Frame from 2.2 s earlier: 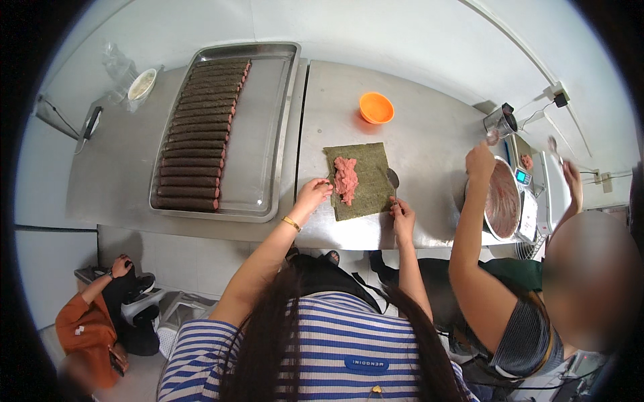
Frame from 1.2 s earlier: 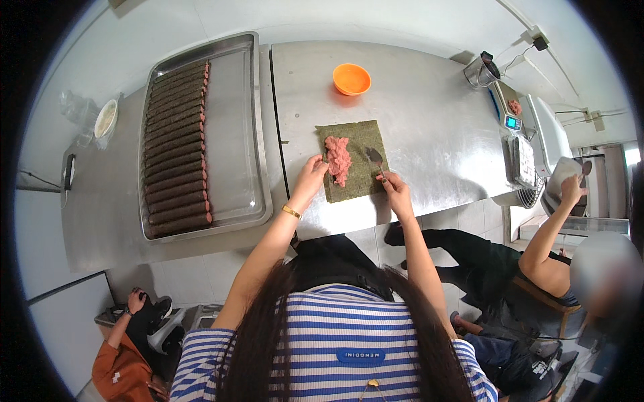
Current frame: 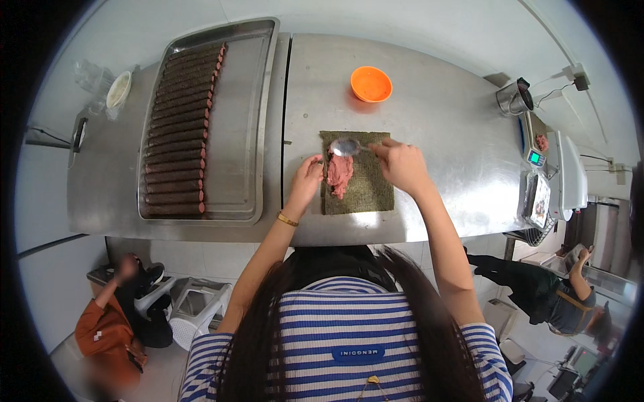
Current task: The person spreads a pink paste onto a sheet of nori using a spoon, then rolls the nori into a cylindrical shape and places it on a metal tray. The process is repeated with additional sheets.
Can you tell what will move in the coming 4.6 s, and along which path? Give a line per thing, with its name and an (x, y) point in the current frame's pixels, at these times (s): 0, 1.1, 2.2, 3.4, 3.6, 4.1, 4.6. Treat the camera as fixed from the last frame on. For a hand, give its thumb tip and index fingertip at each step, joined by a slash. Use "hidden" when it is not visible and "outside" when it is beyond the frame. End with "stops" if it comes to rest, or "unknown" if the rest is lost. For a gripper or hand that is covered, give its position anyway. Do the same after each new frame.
metal spoon: (352, 148) (348, 183) (353, 169) (353, 187) (354, 190) (357, 194) (348, 205)
left hand: (319, 163)/(321, 156) (315, 162)/(318, 155) (317, 155)/(318, 151) (325, 166)/(327, 171) stops
right hand: (384, 159)/(373, 150) (377, 195)/(374, 189) (366, 190)/(364, 183) (382, 194)/(369, 187) (380, 198)/(369, 189) (388, 207)/(373, 193) (376, 215)/(364, 201)

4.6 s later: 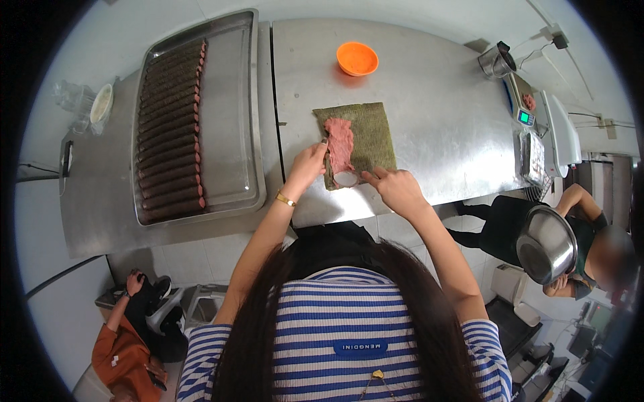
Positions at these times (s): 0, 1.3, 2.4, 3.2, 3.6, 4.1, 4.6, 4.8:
metal spoon: (351, 179) (343, 131) (339, 120) (335, 111) (348, 113) (348, 127) (346, 161) (351, 172)
left hand: (325, 141)/(323, 147) (311, 128)/(319, 131) (309, 122)/(314, 126) (309, 120)/(315, 123) (308, 123)/(315, 125) (311, 134)/(318, 139) stops
right hand: (380, 185)/(366, 173) (371, 139)/(360, 133) (365, 117)/(356, 114) (365, 108)/(352, 107) (377, 113)/(366, 111) (378, 131)/(368, 128) (378, 160)/(364, 159) (382, 172)/(366, 170)

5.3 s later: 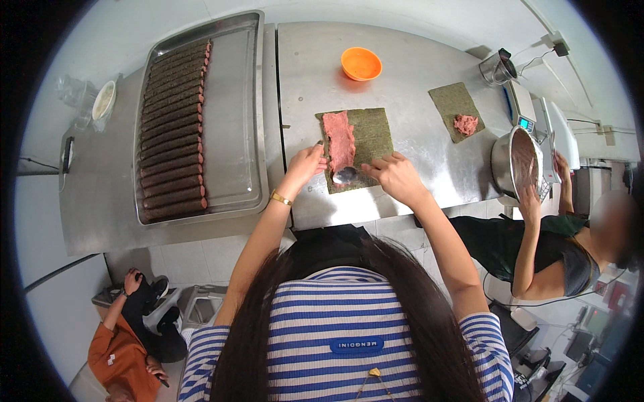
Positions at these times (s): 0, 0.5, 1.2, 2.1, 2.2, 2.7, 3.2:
metal spoon: (350, 175) (352, 175) (364, 176) (358, 154) (360, 161) (369, 178) (355, 180)
left hand: (320, 142)/(324, 154) (323, 156)/(326, 163) (327, 174)/(324, 166) stops
right hand: (378, 174)/(366, 166) (380, 188)/(370, 179) (390, 191)/(382, 178) (385, 161)/(374, 158) (387, 168)/(375, 164) (397, 185)/(386, 178) (380, 193)/(371, 185)

